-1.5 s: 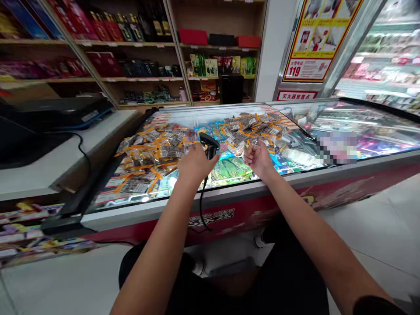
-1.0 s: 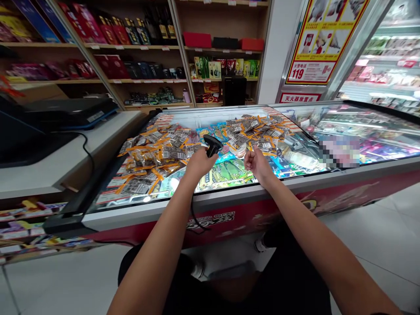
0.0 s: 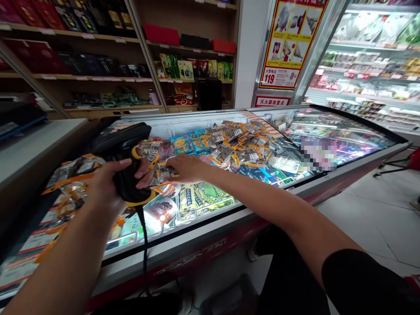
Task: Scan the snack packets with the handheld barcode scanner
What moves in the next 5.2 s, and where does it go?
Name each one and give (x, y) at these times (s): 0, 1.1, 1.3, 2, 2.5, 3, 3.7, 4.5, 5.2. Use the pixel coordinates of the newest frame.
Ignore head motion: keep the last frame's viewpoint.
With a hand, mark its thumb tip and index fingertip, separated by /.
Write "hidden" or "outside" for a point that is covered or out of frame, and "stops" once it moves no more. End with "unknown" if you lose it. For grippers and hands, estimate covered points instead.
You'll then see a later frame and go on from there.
black handheld barcode scanner: (128, 162) (187, 158) (188, 167) (189, 163) (189, 162) (189, 161) (185, 165) (182, 165) (181, 163)
orange-edged clear snack packet: (164, 173) (218, 143) (228, 137) (224, 139) (225, 141) (221, 150) (221, 151) (220, 146) (222, 145)
left hand: (132, 165)/(137, 167) (187, 153)/(197, 161) (186, 160)/(198, 165) (185, 162)/(197, 165) (182, 160)/(197, 164) (193, 166)/(192, 166) (184, 162)/(193, 165) (179, 160)/(194, 162) (180, 158)/(189, 164)

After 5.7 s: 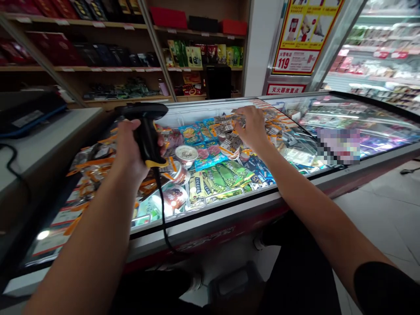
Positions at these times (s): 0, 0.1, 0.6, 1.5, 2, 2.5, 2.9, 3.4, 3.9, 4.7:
black handheld barcode scanner: (146, 129) (147, 131) (132, 134) (165, 142) (149, 138) (135, 134) (139, 136) (91, 131) (101, 134) (160, 146)
orange-edged clear snack packet: hidden hidden (162, 168) (202, 117) (222, 116) (228, 123) hidden hidden hidden hidden
orange-edged clear snack packet: hidden hidden hidden hidden hidden hidden hidden (151, 155) (169, 151) (199, 110)
left hand: (144, 122)/(155, 127) (143, 124)/(153, 130) (122, 119)/(144, 131) (159, 136)/(177, 147) (142, 128)/(158, 139) (123, 120)/(143, 135) (129, 124)/(145, 137) (71, 115)/(101, 130) (86, 118)/(110, 131) (155, 135)/(171, 145)
right hand: (235, 124)/(234, 116) (211, 141)/(208, 134) (166, 180)/(164, 161) (200, 131)/(208, 127) (222, 128)/(231, 111) (194, 146)/(196, 132) (169, 171)/(167, 160) (150, 161)/(158, 157) (164, 146)/(169, 137) (203, 123)/(209, 113)

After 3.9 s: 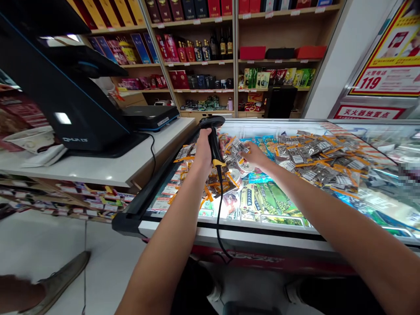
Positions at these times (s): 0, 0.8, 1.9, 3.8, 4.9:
black handheld barcode scanner: (214, 138) (249, 155) (138, 191) hidden (251, 171)
orange-edged clear snack packet: (240, 157) (277, 127) hidden hidden hidden
orange-edged clear snack packet: hidden hidden hidden (237, 190) (283, 151)
left hand: (211, 127)/(218, 137) (250, 146)/(256, 155) (132, 187)/(148, 184) unknown
right hand: (238, 152)/(242, 146) (278, 139)/(284, 131) (191, 136)/(196, 135) (240, 218)/(226, 185) (291, 138)/(267, 152)

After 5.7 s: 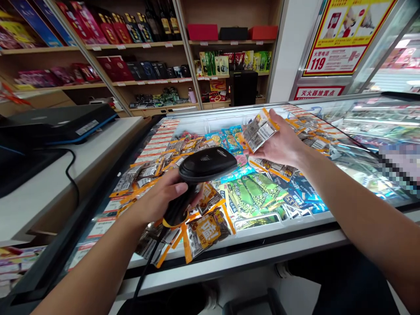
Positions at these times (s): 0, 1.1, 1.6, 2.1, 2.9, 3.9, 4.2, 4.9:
black handheld barcode scanner: (197, 179) (156, 160) (186, 176) (181, 170) (171, 164) (201, 184) (201, 182) (189, 172)
orange-edged clear snack packet: (208, 230) (220, 209) hidden hidden (267, 145) hidden hidden hidden
orange-edged clear snack packet: (207, 198) (207, 198) (207, 198) (207, 198) (201, 199) (240, 144) (242, 143) (290, 121)
left hand: (186, 188)/(202, 186) (141, 161)/(179, 157) (177, 178)/(197, 180) (168, 172)/(195, 167) (158, 164)/(189, 159) (194, 186)/(199, 197) (194, 184)/(198, 195) (183, 172)/(201, 176)
right hand: (268, 115)/(245, 128) (227, 228)/(205, 203) unknown

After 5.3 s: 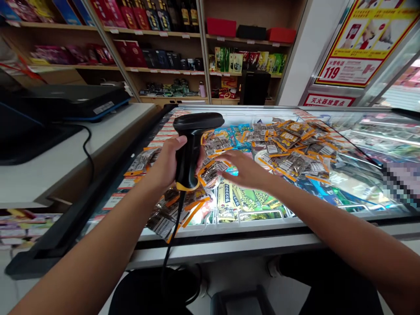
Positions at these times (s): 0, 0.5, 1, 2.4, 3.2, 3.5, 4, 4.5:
black handheld barcode scanner: (193, 144) (193, 145) (216, 168) (206, 156) (215, 164) (216, 163) (195, 146) (185, 140)
orange-edged clear snack packet: (213, 172) (237, 166) (261, 140) hidden hidden hidden hidden hidden
orange-edged clear snack packet: hidden (221, 163) (221, 163) (221, 163) (250, 150) (251, 150) hidden hidden
left hand: (191, 140)/(207, 144) (189, 140)/(207, 145) (213, 168)/(212, 178) (203, 153)/(216, 159) (211, 170)/(208, 177) (211, 171)/(209, 174) (190, 143)/(210, 144) (180, 134)/(196, 139)
right hand: (222, 172)/(216, 161) (231, 175)/(235, 154) (263, 135)/(261, 123) (264, 136)/(257, 135) (250, 166)/(241, 133) (251, 165)/(241, 134) unknown

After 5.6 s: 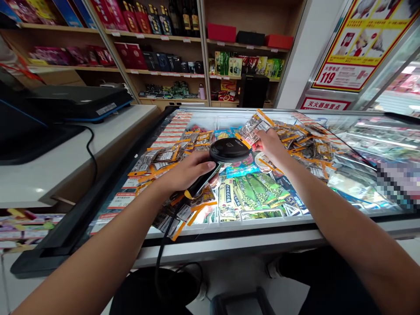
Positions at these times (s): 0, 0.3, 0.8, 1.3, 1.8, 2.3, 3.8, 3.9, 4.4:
black handheld barcode scanner: (219, 161) (209, 154) (198, 145) (180, 133) (188, 138) (216, 156) (211, 151) (204, 146) (179, 135)
orange-edged clear snack packet: (254, 129) (270, 113) (307, 124) hidden hidden hidden hidden hidden hidden
orange-edged clear snack packet: hidden hidden hidden (207, 155) (221, 156) (256, 130) (299, 125) (286, 128) hidden
orange-edged clear snack packet: (205, 197) (205, 197) (205, 197) (205, 197) (205, 197) (205, 197) (205, 197) (205, 197) (200, 189)
left hand: (220, 165)/(215, 173) (208, 157)/(213, 160) (193, 141)/(210, 146) (169, 123)/(191, 135) (183, 129)/(201, 139) (215, 161)/(215, 165) (209, 152)/(219, 153) (202, 146)/(214, 148) (167, 118)/(192, 133)
right hand: (254, 130)/(258, 132) (276, 114)/(277, 113) (311, 120)/(318, 116) (214, 168)/(211, 158) (217, 165)/(223, 152) (254, 124)/(253, 129) (296, 122)/(305, 118) (289, 118)/(296, 112) (195, 204)/(200, 173)

